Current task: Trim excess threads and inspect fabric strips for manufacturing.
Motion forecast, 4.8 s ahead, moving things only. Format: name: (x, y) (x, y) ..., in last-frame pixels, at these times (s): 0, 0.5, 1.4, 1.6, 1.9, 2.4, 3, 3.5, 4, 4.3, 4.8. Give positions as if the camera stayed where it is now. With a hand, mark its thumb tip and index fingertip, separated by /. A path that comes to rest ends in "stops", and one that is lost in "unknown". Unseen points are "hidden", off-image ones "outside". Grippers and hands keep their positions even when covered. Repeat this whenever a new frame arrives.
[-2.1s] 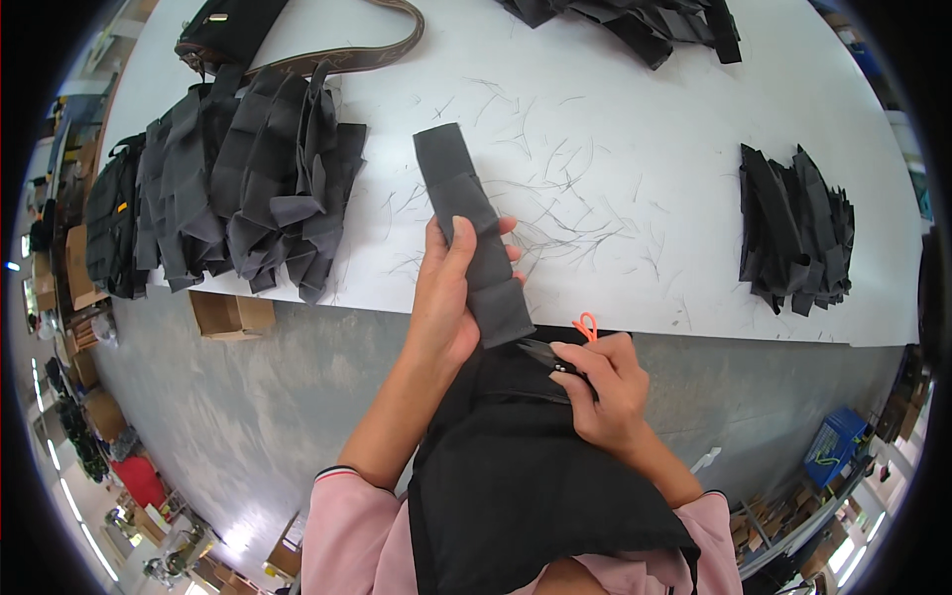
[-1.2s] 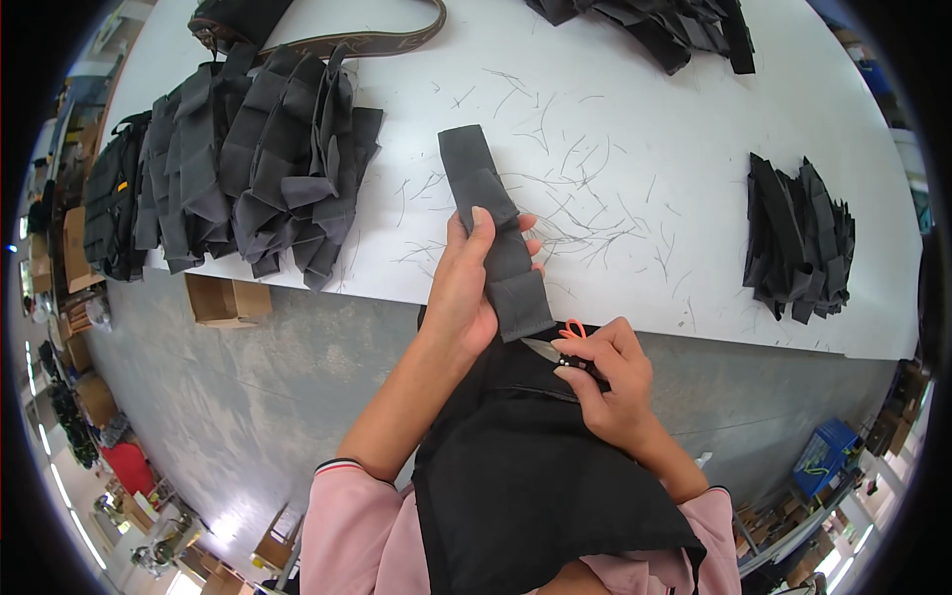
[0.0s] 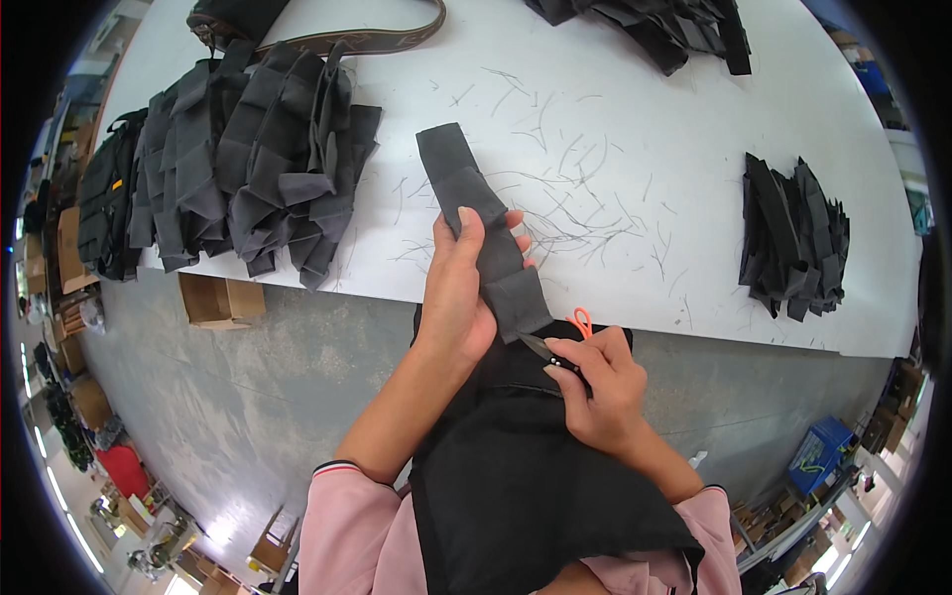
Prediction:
dark gray fabric strip: (488, 237) (488, 235) (489, 209) (506, 220) (505, 241) (505, 243) (525, 252) (523, 252) (523, 260) (558, 290) (561, 315)
black thread snips with orange loop: (556, 360) (574, 358) (536, 408) (593, 316) (527, 408) (585, 334) (582, 345) (546, 343) (585, 305) (613, 292) (588, 248)
left hand: (467, 204)/(484, 209) (464, 207)/(485, 208) (472, 189)/(487, 179) (496, 207)/(511, 193) (499, 204)/(508, 198) (497, 213)/(511, 214) (522, 232)/(523, 220) (513, 228)/(529, 223) (512, 236)/(536, 232) (545, 328)/(539, 252) (569, 352)/(533, 327)
right hand: (553, 371)/(554, 343) (563, 365)/(567, 337) (543, 395)/(526, 383) (562, 338)/(573, 307) (540, 369)/(522, 363) (574, 347)/(586, 316) (582, 355)/(583, 332) (551, 355)/(555, 330) (574, 327)/(583, 289) (592, 272)/(592, 257) (566, 257)/(562, 265)

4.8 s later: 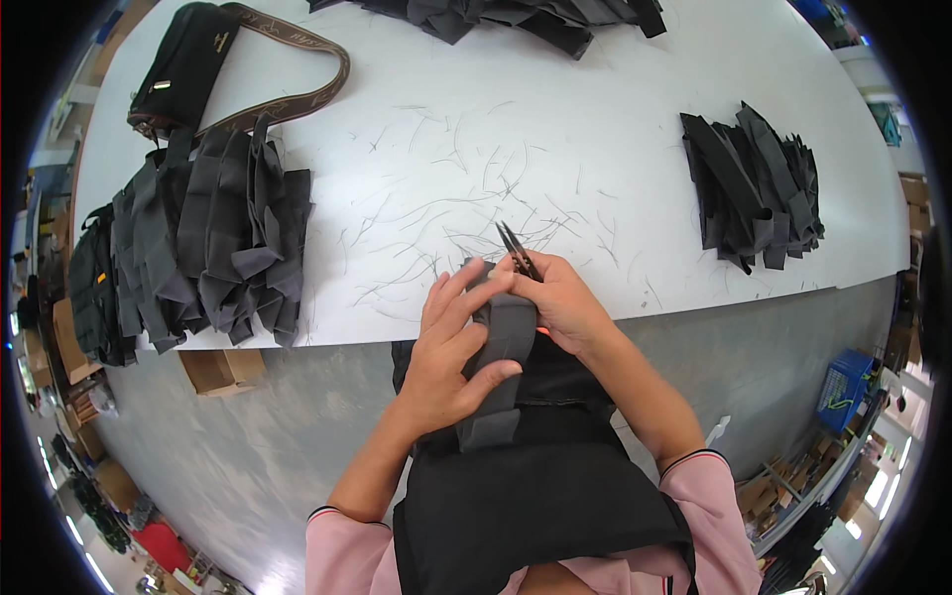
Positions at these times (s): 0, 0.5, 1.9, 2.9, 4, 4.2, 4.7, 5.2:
dark gray fabric strip: (506, 330) (480, 334) (488, 338) (486, 277) (487, 284) stops
black thread snips with orange loop: (521, 259) (544, 341) (536, 337) (556, 314) (536, 315) (530, 311) (524, 315) (526, 319)
left hand: (519, 364)/(480, 348) (489, 345)/(480, 324) (504, 367)/(488, 334) (485, 330)/(465, 280) (492, 315)/(486, 311) (496, 323)/(488, 314) stops
right hand: (499, 273)/(500, 280) (550, 349)/(549, 320) (529, 344)/(536, 324) (519, 325)/(521, 319) (542, 319)/(541, 291) (541, 318)/(535, 291) (530, 328)/(524, 297) (531, 328)/(524, 302)

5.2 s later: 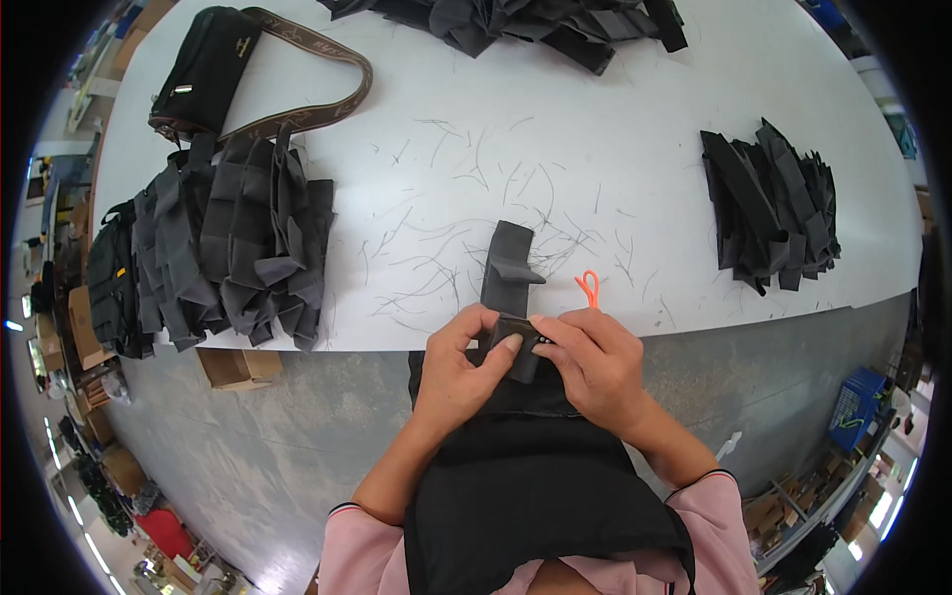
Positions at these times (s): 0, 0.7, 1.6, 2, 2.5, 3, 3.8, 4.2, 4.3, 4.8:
dark gray fabric strip: (507, 302) (520, 308) (503, 324) (508, 328) (515, 328) (522, 338) (523, 340) (528, 342) (528, 342) (527, 318)
black thread snips with orange loop: (541, 336) (566, 339) (570, 351) (563, 358) (548, 365) (552, 375) (558, 380) (557, 380) (557, 379) (603, 355)
left hand: (514, 341)/(509, 332) (507, 326)/(506, 333) (483, 282)/(498, 295) (492, 289)/(507, 302) (506, 298)/(512, 307) (513, 307)/(518, 322) (516, 309)/(524, 316) (522, 311)/(526, 326) (523, 311)/(524, 329) (479, 283)/(498, 298)
right hand: (547, 345)/(541, 320) (535, 336)/(531, 315) (560, 358)/(567, 335) (556, 362)/(561, 341) (560, 378)/(559, 360) (549, 391)/(555, 366) (551, 392)/(565, 370) (553, 388)/(567, 371) (555, 387)/(568, 372) (584, 362)/(605, 332)

